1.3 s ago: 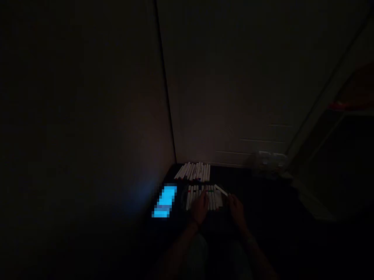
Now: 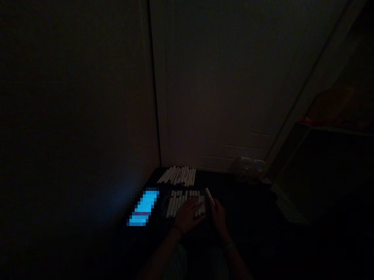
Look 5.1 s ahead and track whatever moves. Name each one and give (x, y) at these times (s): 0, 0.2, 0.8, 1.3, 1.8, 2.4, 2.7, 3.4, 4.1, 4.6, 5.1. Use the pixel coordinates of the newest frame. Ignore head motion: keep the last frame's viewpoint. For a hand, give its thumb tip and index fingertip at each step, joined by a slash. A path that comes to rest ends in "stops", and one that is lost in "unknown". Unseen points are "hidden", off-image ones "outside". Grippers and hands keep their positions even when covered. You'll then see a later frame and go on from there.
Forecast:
white marker pen: (210, 197) (212, 197) (214, 196) (215, 197) (217, 197) (213, 200) (209, 201) (209, 208) (203, 205) stops
left hand: (203, 217)/(203, 202) (202, 218)/(203, 203) (189, 217)/(186, 199) (187, 219)/(186, 202) (188, 220)/(189, 204) (209, 213)/(207, 199) (206, 211)/(206, 202) (201, 218)/(200, 202) (203, 222)/(201, 205) (202, 222)/(205, 210) (202, 222)/(206, 211)
right hand: (212, 202)/(209, 200) (213, 201)/(210, 199) (215, 201)/(213, 200) (215, 201)/(214, 201) (217, 200)/(215, 199) (212, 201)/(209, 199) (209, 203)/(207, 202) (215, 199)/(211, 199) (203, 195)/(204, 194) stops

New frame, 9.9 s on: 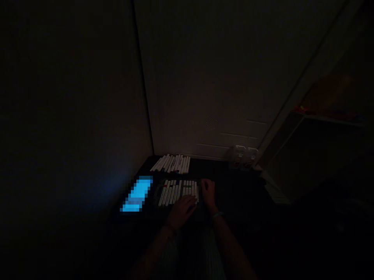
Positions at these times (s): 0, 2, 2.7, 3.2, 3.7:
white marker pen: (155, 165) hidden (194, 189) (193, 196) (196, 192)

